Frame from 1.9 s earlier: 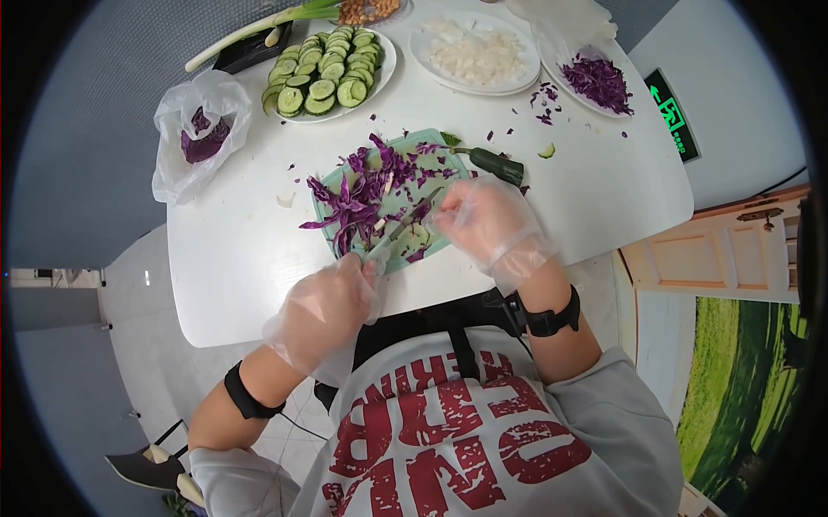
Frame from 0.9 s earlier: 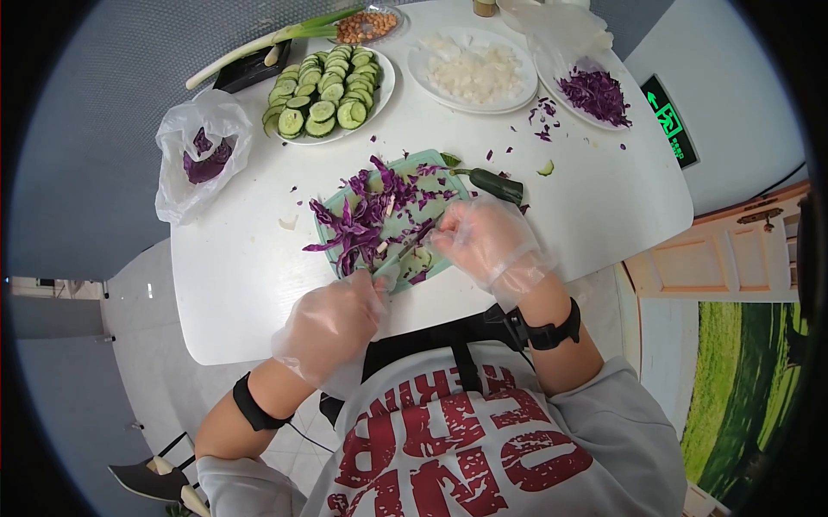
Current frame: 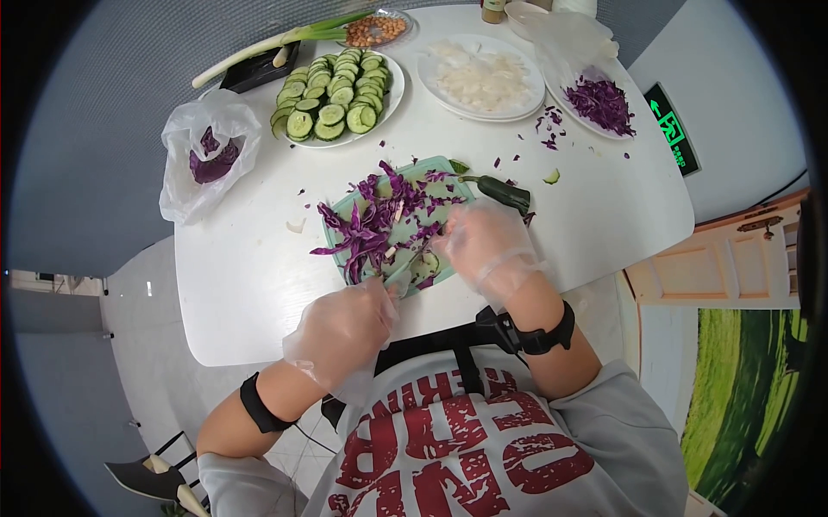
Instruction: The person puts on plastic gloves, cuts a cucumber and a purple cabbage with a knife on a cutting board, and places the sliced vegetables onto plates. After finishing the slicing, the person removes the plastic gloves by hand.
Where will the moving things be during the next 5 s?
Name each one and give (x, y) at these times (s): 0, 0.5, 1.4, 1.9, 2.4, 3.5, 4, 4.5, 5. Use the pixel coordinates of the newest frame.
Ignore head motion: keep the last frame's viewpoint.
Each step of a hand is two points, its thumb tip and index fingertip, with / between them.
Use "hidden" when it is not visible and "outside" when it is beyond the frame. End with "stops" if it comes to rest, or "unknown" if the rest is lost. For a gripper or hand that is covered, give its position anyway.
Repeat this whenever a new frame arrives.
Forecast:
knife with pale green handle: (406, 266) (409, 265) (383, 283) (376, 268) (381, 271) (389, 273) (340, 272) (353, 282) (367, 284)
left hand: (391, 294)/(368, 307) (392, 290)/(372, 306) (363, 317)/(346, 334) (354, 309)/(344, 330) (362, 310)/(355, 337) (367, 315)/(360, 336) (328, 308)/(330, 326) (335, 323)/(339, 347) (346, 326)/(343, 347)
right hand: (435, 241)/(454, 234) (436, 241)/(456, 233) (439, 241)/(456, 229) (460, 247)/(462, 235) (444, 251)/(443, 230) (430, 246)/(435, 239) (446, 229)/(449, 217) (407, 247)/(405, 244) (412, 252)/(413, 252)

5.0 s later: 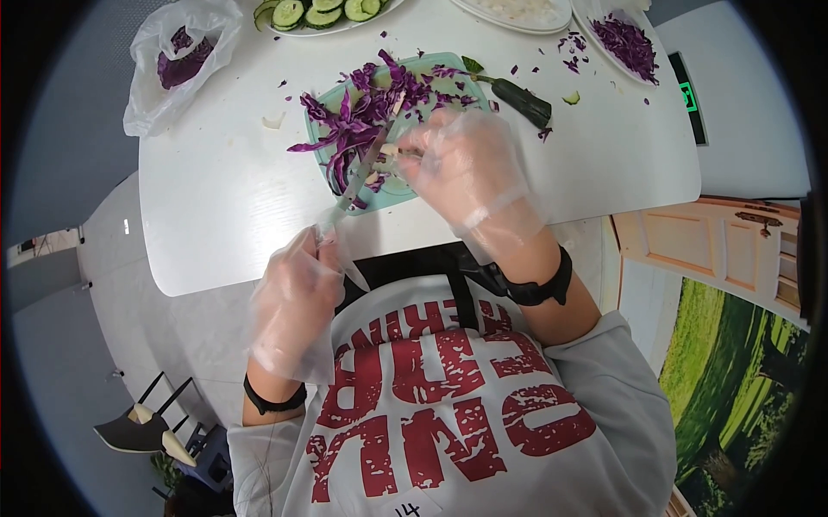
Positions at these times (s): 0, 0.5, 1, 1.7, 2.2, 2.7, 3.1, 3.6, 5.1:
knife with pale green handle: (354, 186) (359, 188) (365, 186) (358, 179) (370, 186) (372, 183) (374, 183) (373, 178) (362, 190)
left hand: (327, 237)/(321, 263) (333, 235)/(327, 260) (340, 232)/(327, 254) (333, 228)/(322, 255) (346, 231)/(334, 254) (351, 230)/(337, 251) (355, 222)/(335, 247) (352, 221)/(336, 244) (341, 234)/(324, 259)

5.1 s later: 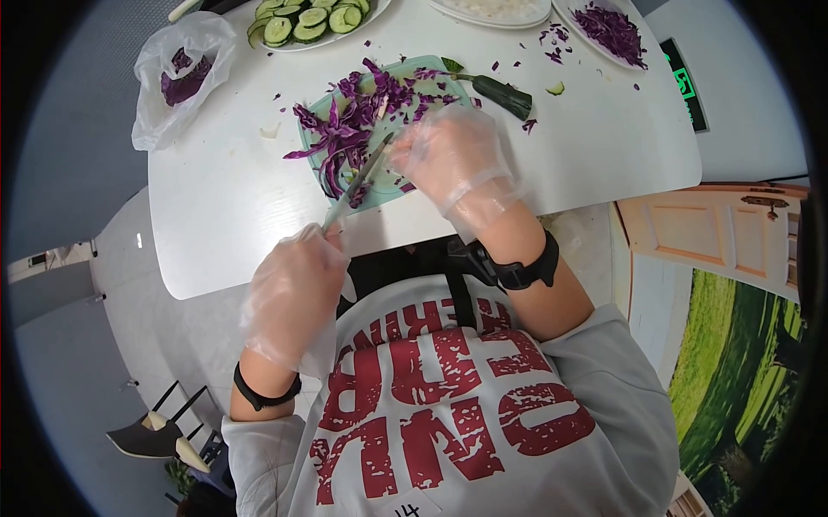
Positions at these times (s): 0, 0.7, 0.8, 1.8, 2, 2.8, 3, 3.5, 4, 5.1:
knife with pale green handle: (351, 190) (357, 194) (356, 194) (352, 193) (357, 195) (357, 194) (356, 188) (358, 194) (359, 194) (362, 178)
left hand: (332, 232)/(318, 257) (338, 243)/(327, 265) (337, 239)/(327, 261) (332, 239)/(321, 262) (338, 238)/(327, 260) (339, 236)/(325, 261) (343, 229)/(323, 250) (341, 237)/(328, 261) (344, 233)/(329, 257) (340, 225)/(332, 247)

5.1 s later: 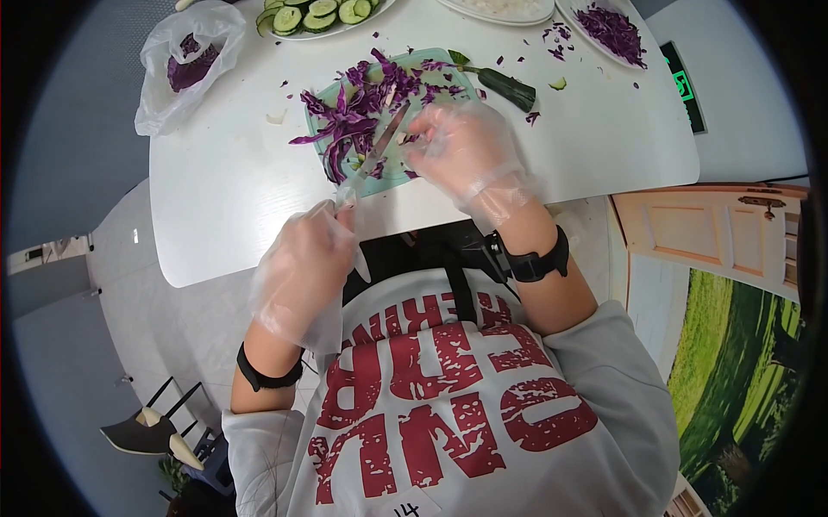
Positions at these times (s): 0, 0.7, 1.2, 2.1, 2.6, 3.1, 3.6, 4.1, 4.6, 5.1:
knife with pale green handle: (369, 163) (374, 171) (358, 153) (348, 107) (354, 95) (356, 96) (361, 98) (366, 98) (360, 106) (357, 105)
left hand: (346, 209)/(337, 232) (355, 206)/(336, 226) (338, 203)/(327, 227) (314, 123)/(263, 126) (328, 108)/(276, 110) (330, 107)/(284, 110) (333, 107)/(298, 113) (339, 109)/(300, 116) (324, 124)/(285, 126) (321, 118)/(281, 128)
right hand: (411, 150)/(420, 133) (411, 149)/(423, 134) (421, 138)/(435, 128) (467, 82)/(455, 62) (431, 83)/(421, 74) (424, 85)/(423, 82) (426, 83)/(432, 86) (428, 84)/(434, 88) (443, 88)/(439, 79) (438, 120)/(435, 110)

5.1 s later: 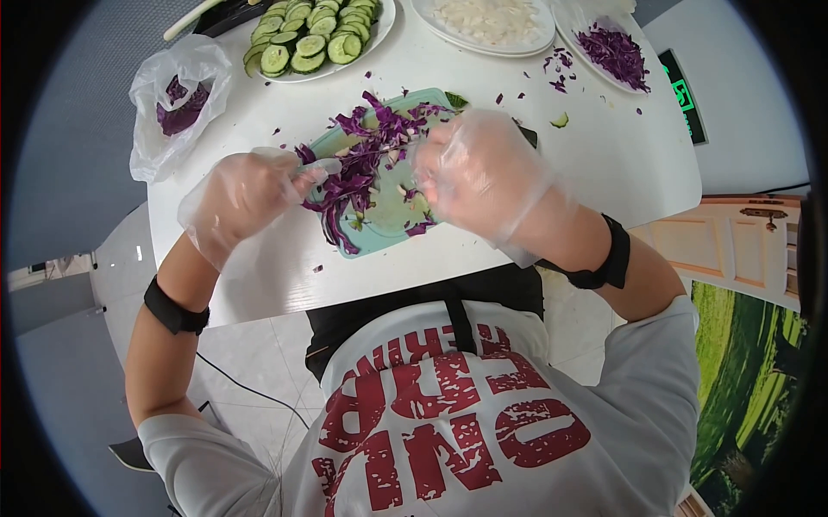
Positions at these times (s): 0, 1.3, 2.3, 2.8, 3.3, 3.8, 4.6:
knife with pale green handle: (352, 159) (357, 165) (360, 162) (359, 161) (335, 171) (355, 200) (338, 216)
left hand: (316, 175)/(277, 186) (323, 186)/(299, 192) (336, 179)/(292, 203) (329, 180)/(290, 203) (306, 213)/(296, 218) (326, 241)/(313, 249) (312, 251)/(298, 260)
right hand: (436, 178)/(433, 166) (454, 197)/(439, 184) (432, 187)/(410, 168) (438, 190)/(413, 171) (461, 171)/(447, 141) (440, 193)/(423, 161) (434, 191)/(439, 180)

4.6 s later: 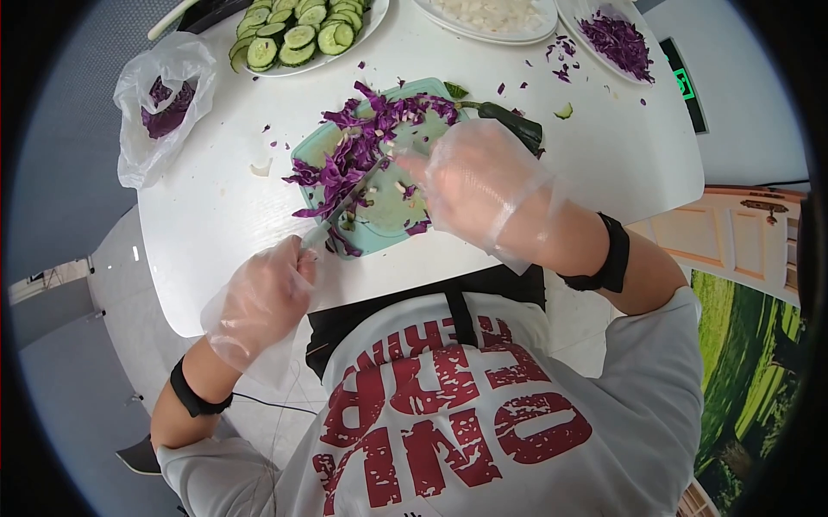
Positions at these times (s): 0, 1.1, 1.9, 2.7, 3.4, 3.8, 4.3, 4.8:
knife with pale green handle: (334, 216) (353, 208) (347, 203) (359, 212) (360, 208) (367, 201) (356, 215) (340, 195)
left hand: (309, 255)/(294, 264) (320, 249)/(312, 256) (320, 245)/(309, 256) (332, 249)/(320, 261) (334, 250)/(321, 257) (346, 241)/(326, 252) (338, 253)/(318, 264) (321, 243)/(304, 257)
right hand: (435, 188)/(439, 176) (446, 201)/(427, 162) (446, 202)/(430, 162) (450, 208)/(433, 168) (441, 208)/(427, 174) (437, 206)/(414, 166) (439, 198)/(437, 181) (456, 187)/(440, 163)

